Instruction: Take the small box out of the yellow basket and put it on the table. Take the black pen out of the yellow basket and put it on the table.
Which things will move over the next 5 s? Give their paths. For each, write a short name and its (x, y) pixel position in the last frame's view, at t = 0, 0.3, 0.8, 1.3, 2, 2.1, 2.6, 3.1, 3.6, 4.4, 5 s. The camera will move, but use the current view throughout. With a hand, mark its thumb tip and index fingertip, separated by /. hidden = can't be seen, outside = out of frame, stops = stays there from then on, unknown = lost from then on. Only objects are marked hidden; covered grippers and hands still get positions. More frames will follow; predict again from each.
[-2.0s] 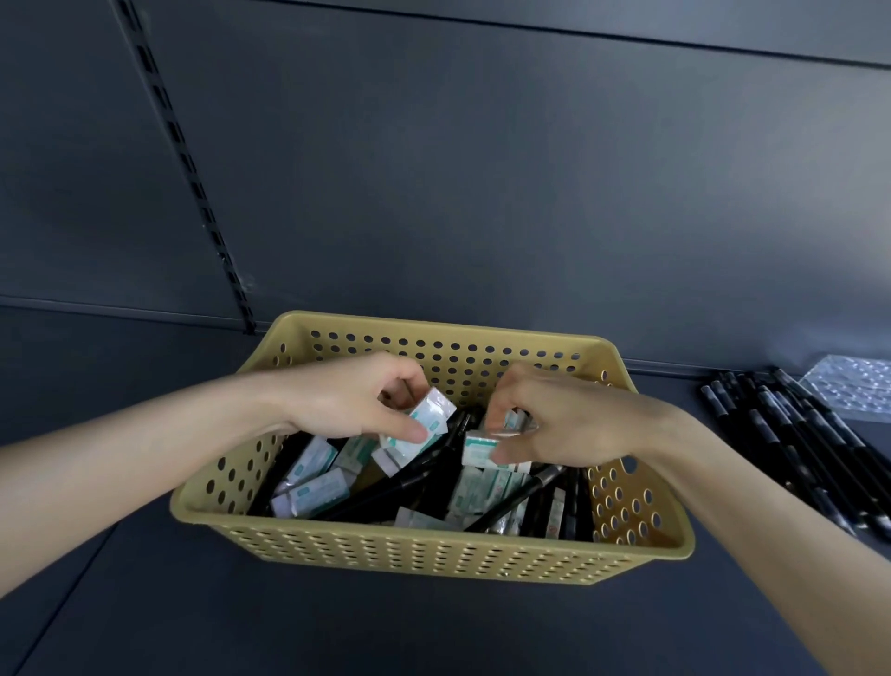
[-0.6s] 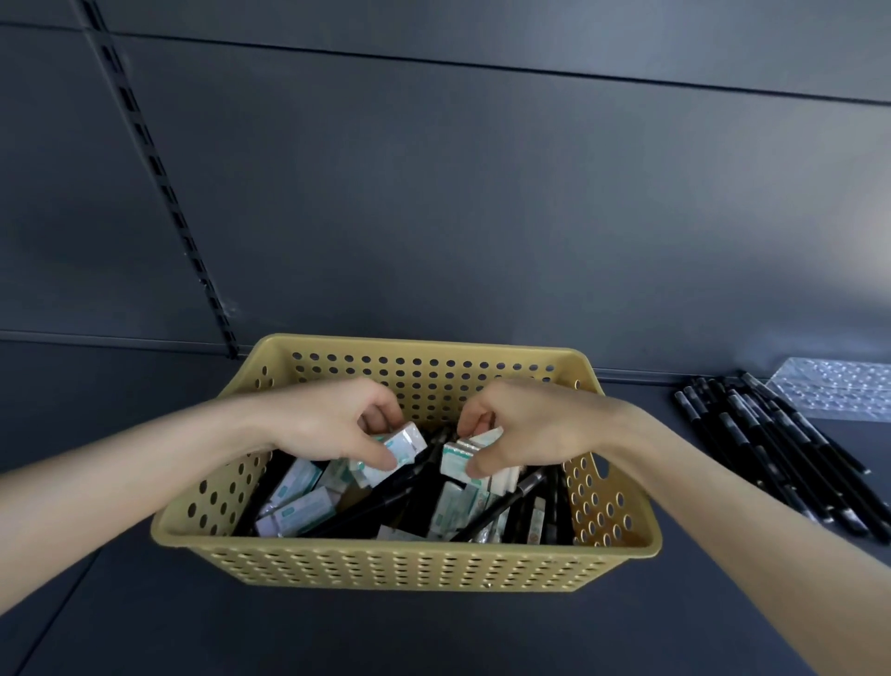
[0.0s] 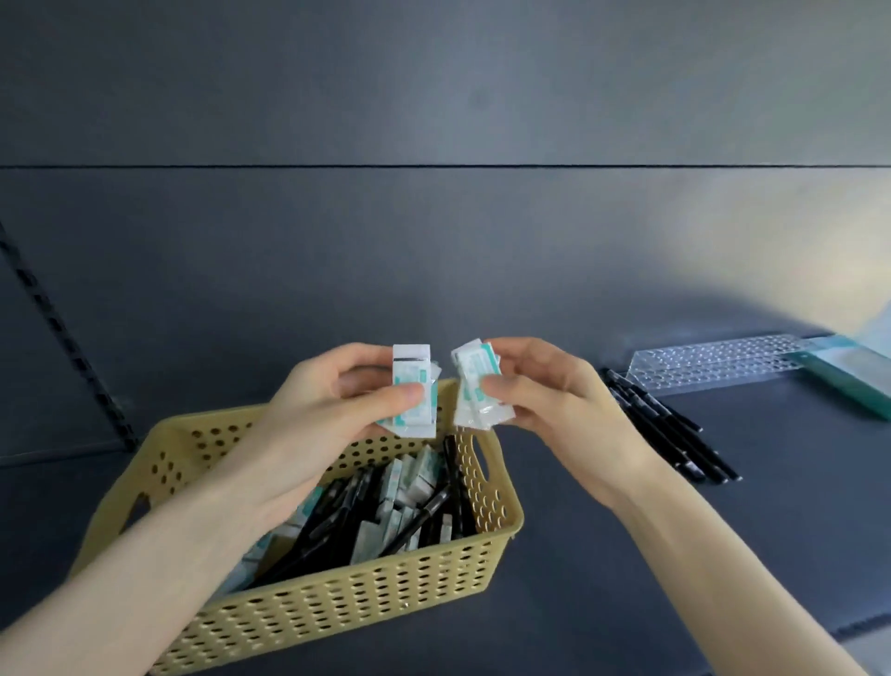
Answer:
bunch of small white and teal boxes: (411, 394) (673, 439) outside outside outside outside outside outside outside hidden hidden
bunch of small white and teal boxes: (479, 385) (734, 441) outside outside outside outside outside outside hidden hidden hidden
left hand: (420, 399)/(421, 362) (670, 437)/(661, 402) outside outside outside outside outside outside outside outside (457, 543)/(419, 502)
right hand: (482, 382)/(473, 352) (738, 440)/(717, 408) outside outside outside outside outside outside outside outside/(843, 599) (512, 469)/(487, 439)

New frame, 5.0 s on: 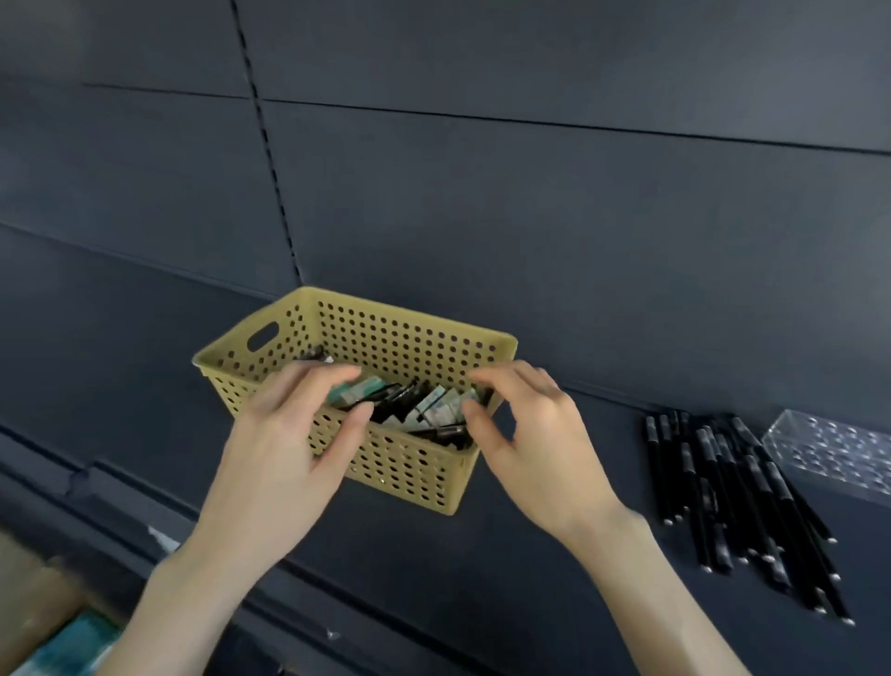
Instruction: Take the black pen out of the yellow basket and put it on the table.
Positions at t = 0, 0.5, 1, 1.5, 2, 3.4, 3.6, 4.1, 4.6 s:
bunch of black pens: (397, 403) (397, 403) (397, 403) (377, 405) (401, 404) (390, 271) (413, 266) (717, 400) (761, 468)
left hand: (372, 408)/(369, 374) (355, 359)/(371, 340) (375, 403)/(369, 392) (380, 390)/(387, 388) (402, 416)/(400, 416) (398, 252)/(415, 241) (420, 219)/(445, 204) (800, 362)/(793, 370) (786, 426)/(759, 425)
right hand: (466, 398)/(463, 369) (377, 361)/(388, 347) (393, 398)/(415, 379) (398, 402)/(412, 375) (405, 406)/(424, 379) (349, 304)/(346, 325) (379, 295)/(379, 320) (710, 446)/(684, 446) (767, 484)/(757, 508)

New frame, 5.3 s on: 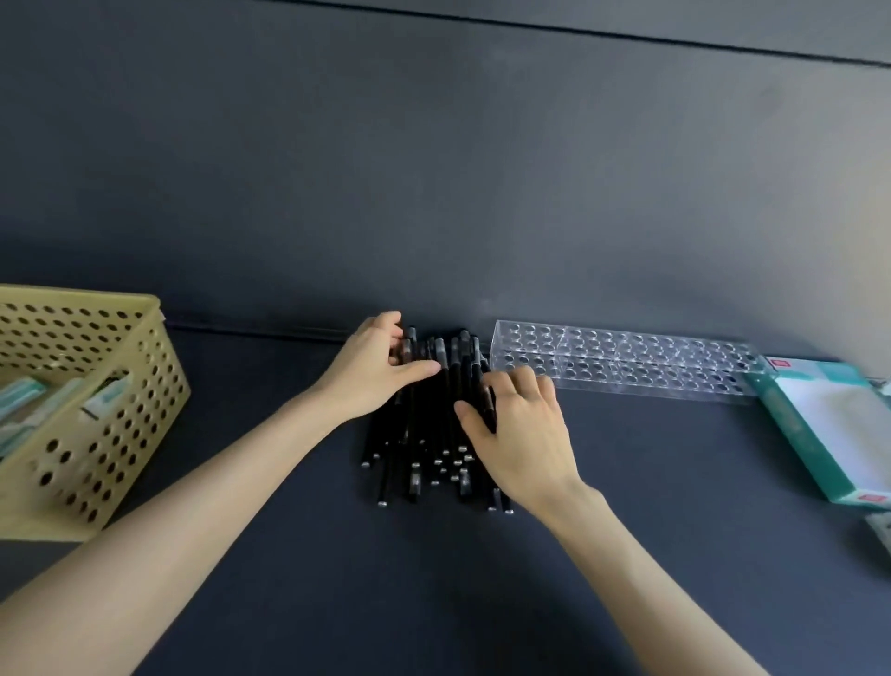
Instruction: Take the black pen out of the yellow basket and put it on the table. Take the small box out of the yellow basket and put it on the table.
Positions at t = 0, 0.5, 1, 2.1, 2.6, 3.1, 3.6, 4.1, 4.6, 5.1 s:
bunch of small white and teal boxes: outside outside outside outside outside outside outside outside outside (13, 421)
left hand: (437, 361)/(406, 319) (413, 398)/(409, 356) (324, 369)/(329, 350) outside outside outside outside (5, 420)/(11, 403) outside outside
right hand: (460, 396)/(483, 369) (445, 414)/(455, 370) (400, 367)/(408, 351) outside outside/(34, 425) outside/(3, 451) outside outside outside outside/(34, 408)

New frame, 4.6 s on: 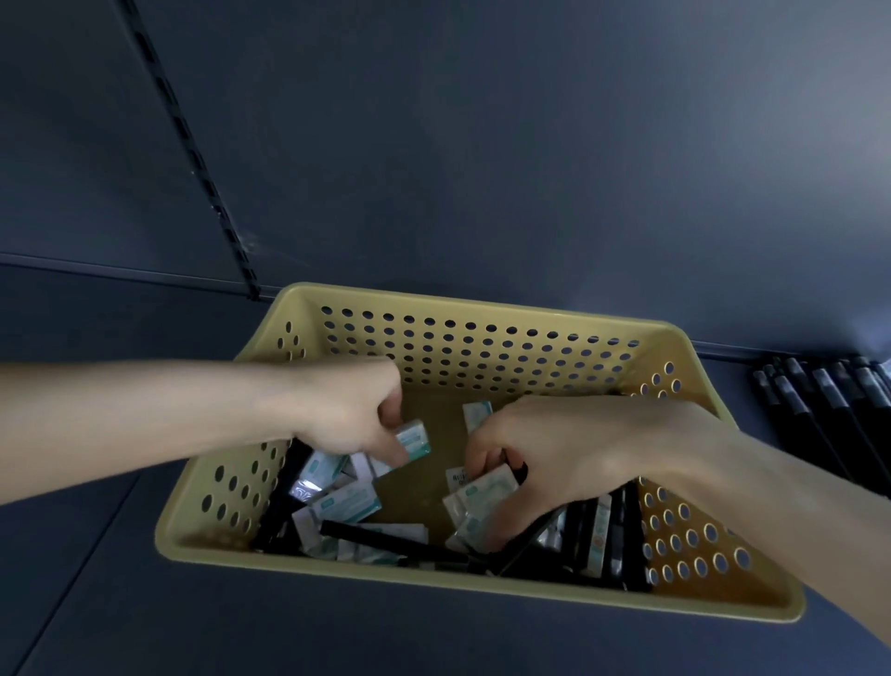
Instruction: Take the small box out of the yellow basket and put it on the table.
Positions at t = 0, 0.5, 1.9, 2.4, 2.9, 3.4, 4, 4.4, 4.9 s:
bunch of small white and teal boxes: (397, 447) (404, 460) (450, 331) (785, 359) outside outside outside outside outside
bunch of small white and teal boxes: (483, 502) (492, 454) (523, 340) (788, 369) hidden outside outside outside outside
left hand: (419, 455)/(397, 446) (420, 468)/(412, 444) (454, 326)/(455, 308) (791, 360)/(786, 306) outside outside outside outside outside
right hand: (468, 534)/(462, 484) (485, 456)/(487, 435) (524, 343)/(510, 334) (785, 364)/(750, 317) outside outside outside outside outside

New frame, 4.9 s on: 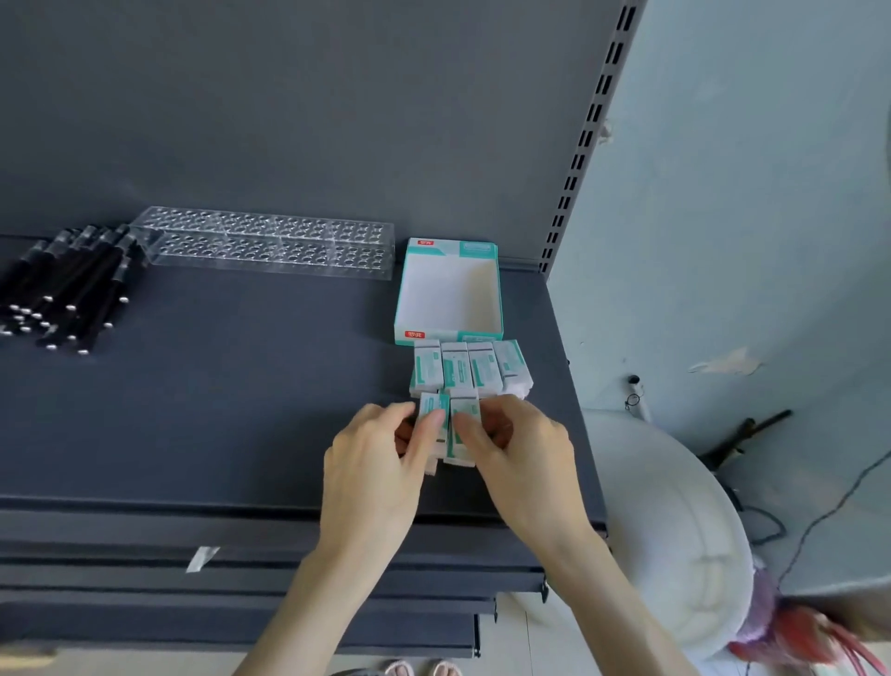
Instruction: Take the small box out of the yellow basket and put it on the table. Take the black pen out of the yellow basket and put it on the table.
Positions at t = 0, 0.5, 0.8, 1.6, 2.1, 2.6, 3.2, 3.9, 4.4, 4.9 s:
left hand: (438, 406)/(429, 412) (348, 416)/(344, 388) (115, 451)/(111, 396) outside outside outside outside outside outside outside
right hand: (462, 410)/(465, 418) (443, 389)/(445, 368) (246, 423)/(258, 384) outside outside outside outside outside outside outside

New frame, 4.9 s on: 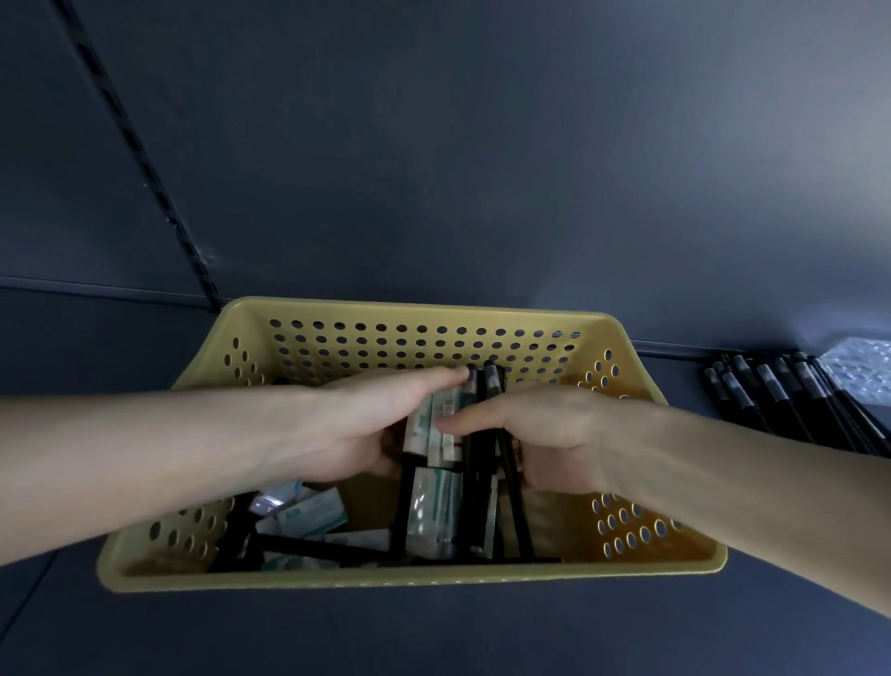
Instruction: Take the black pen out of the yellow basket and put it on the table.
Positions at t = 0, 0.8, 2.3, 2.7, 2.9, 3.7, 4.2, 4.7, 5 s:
bunch of black pens: (473, 460) (464, 415) (468, 398) (472, 371) (475, 364) (634, 323) outside outside outside
left hand: (470, 378)/(471, 401) (453, 374)/(451, 356) (447, 355)/(463, 348) (466, 305)/(468, 279) (475, 286)/(477, 258) (641, 381)/(604, 359) outside outside outside/(857, 442)
right hand: (433, 438)/(428, 429) (438, 381)/(409, 368) (432, 368)/(415, 320) (455, 326)/(429, 288) (457, 313)/(421, 287) (616, 215)/(565, 221) outside outside (882, 368)/(846, 387)

